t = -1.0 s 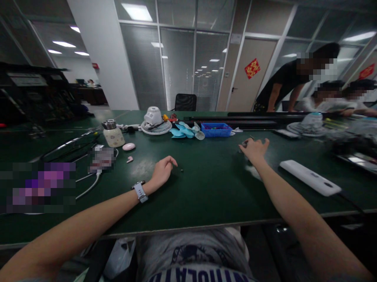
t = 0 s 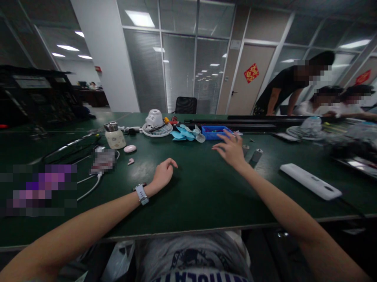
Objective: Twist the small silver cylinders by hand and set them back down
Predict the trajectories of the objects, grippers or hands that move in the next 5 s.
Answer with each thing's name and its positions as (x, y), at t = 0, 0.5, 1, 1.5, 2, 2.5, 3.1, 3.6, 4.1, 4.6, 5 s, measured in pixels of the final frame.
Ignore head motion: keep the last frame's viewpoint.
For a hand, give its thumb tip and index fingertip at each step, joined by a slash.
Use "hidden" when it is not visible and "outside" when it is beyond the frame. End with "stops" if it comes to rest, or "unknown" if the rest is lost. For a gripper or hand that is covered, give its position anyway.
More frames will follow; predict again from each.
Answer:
small silver cylinder: (257, 156) (257, 156) (261, 153) (227, 153) (191, 166) (191, 167) (210, 163) (257, 159) (260, 158) stops
tiny dark metal insert: (213, 147) (244, 145) hidden hidden hidden hidden hidden hidden hidden hidden hidden
tiny dark metal insert: hidden hidden hidden hidden hidden (183, 163) (184, 172) (184, 172) (184, 172) (218, 148) (263, 150)
left hand: (170, 167)/(176, 167) (171, 167)/(177, 168) (172, 168)/(177, 169) (173, 168)/(177, 168) (189, 164)/(185, 155) (183, 162)/(178, 155) (181, 162)/(181, 161) (179, 162)/(180, 164) (176, 162)/(178, 163) stops
right hand: (214, 149)/(213, 148) (248, 142)/(248, 143) (253, 156)/(258, 152) (220, 158)/(224, 154) (186, 174)/(185, 166) (188, 175)/(189, 167) (206, 170)/(205, 164) (253, 156)/(258, 157) (193, 170)/(187, 161) (219, 149)/(218, 149) (262, 151)/(265, 150)

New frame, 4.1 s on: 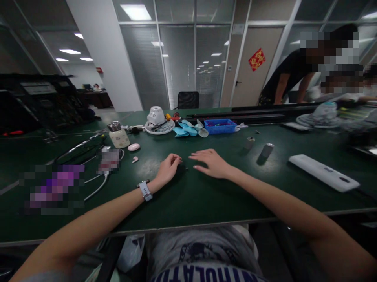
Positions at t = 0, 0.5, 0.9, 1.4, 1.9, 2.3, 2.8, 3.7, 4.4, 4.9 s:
small silver cylinder: (250, 143) (250, 143) (250, 143) (250, 143) (251, 139) (214, 150) (194, 162) (234, 143) (256, 144) (256, 144)
tiny dark metal insert: (187, 168) (221, 142) (269, 142) (268, 143) hidden hidden hidden hidden hidden hidden
left hand: (179, 158)/(180, 159) (180, 160)/(180, 159) (180, 160)/(179, 159) (180, 160)/(179, 159) (180, 162)/(179, 160) (184, 160)/(181, 156) (193, 158)/(187, 150) (178, 158)/(180, 157) (178, 158)/(179, 159) (178, 159)/(178, 159)
right hand: (196, 166)/(189, 157) (222, 143)/(221, 143) (269, 143)/(272, 142) (269, 144)/(272, 142) (245, 138)/(249, 138) (207, 152)/(208, 148) (189, 172)/(188, 152) (228, 146)/(231, 142) unknown

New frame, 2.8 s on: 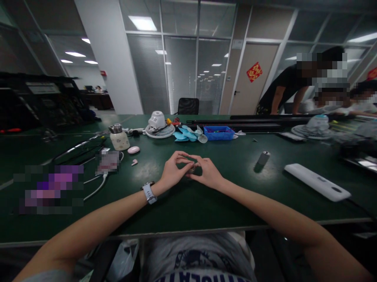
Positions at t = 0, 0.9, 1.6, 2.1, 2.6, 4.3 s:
small silver cylinder: (194, 167) (232, 150) (253, 152) stops
small silver cylinder: (263, 158) (263, 158) (263, 158) (263, 158) (263, 158) (250, 154)
tiny dark metal insert: hidden (183, 174) (183, 174) (183, 174) (224, 143) hidden
left hand: (192, 163)/(187, 155) (178, 163)/(179, 161) stops
right hand: (188, 177)/(188, 157) (227, 153)/(230, 149) unknown

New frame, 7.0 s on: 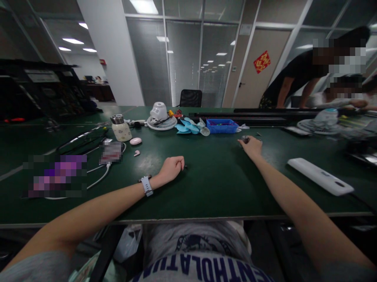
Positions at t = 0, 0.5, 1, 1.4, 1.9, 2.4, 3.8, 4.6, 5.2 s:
small silver cylinder: (256, 146) (256, 146) (257, 145) (258, 144) (259, 143) (226, 147) (237, 149) (265, 149) (265, 149)
tiny dark metal insert: hidden hidden hidden hidden hidden hidden (184, 167) (235, 146) (267, 133)
tiny dark metal insert: (186, 167) (186, 167) (249, 133) (245, 134) hidden hidden hidden hidden hidden
left hand: (178, 164)/(181, 169) (174, 161)/(178, 164) (176, 161)/(179, 165) (176, 162)/(181, 166) (177, 162)/(181, 167) (178, 161)/(183, 165) (179, 154)/(178, 153) (173, 152)/(170, 149) (175, 153)/(172, 151)
right hand: (239, 140)/(247, 136) (187, 169)/(184, 165) (250, 131)/(250, 131) (248, 133)/(247, 134) (250, 145)/(255, 139) (220, 154)/(220, 146) (234, 159)/(230, 149) (190, 171)/(183, 163) (268, 133)/(270, 133)

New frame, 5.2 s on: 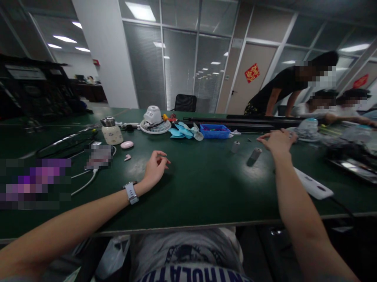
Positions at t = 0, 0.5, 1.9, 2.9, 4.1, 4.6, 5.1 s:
small silver cylinder: (236, 146) (236, 146) (186, 175) (215, 151) (240, 148) stops
tiny dark metal insert: (257, 139) (258, 148) hidden hidden hidden hidden hidden
tiny dark metal insert: hidden hidden hidden (177, 173) (181, 171) (237, 141) (237, 142)
left hand: (167, 158)/(165, 155) (167, 159)/(164, 155) (186, 168)/(185, 155) (173, 159)/(175, 155) (170, 158)/(169, 156) stops
right hand: (257, 139)/(259, 139) (259, 147)/(262, 149) (181, 185)/(180, 160) (211, 156)/(211, 149) (188, 170)/(182, 171) (238, 141)/(237, 139) (237, 142)/(238, 141)

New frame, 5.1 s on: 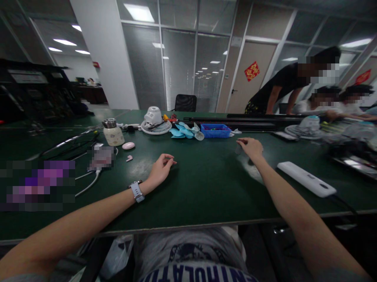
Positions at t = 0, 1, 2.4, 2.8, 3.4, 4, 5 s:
small silver cylinder: hidden hidden (213, 157) (258, 156) stops
tiny dark metal insert: hidden hidden (182, 173) (181, 174) (181, 174) (222, 136) (260, 146)
left hand: (173, 159)/(173, 158) (174, 160)/(173, 159) (183, 175)/(182, 161) (175, 161)/(177, 160) (170, 160)/(172, 159) stops

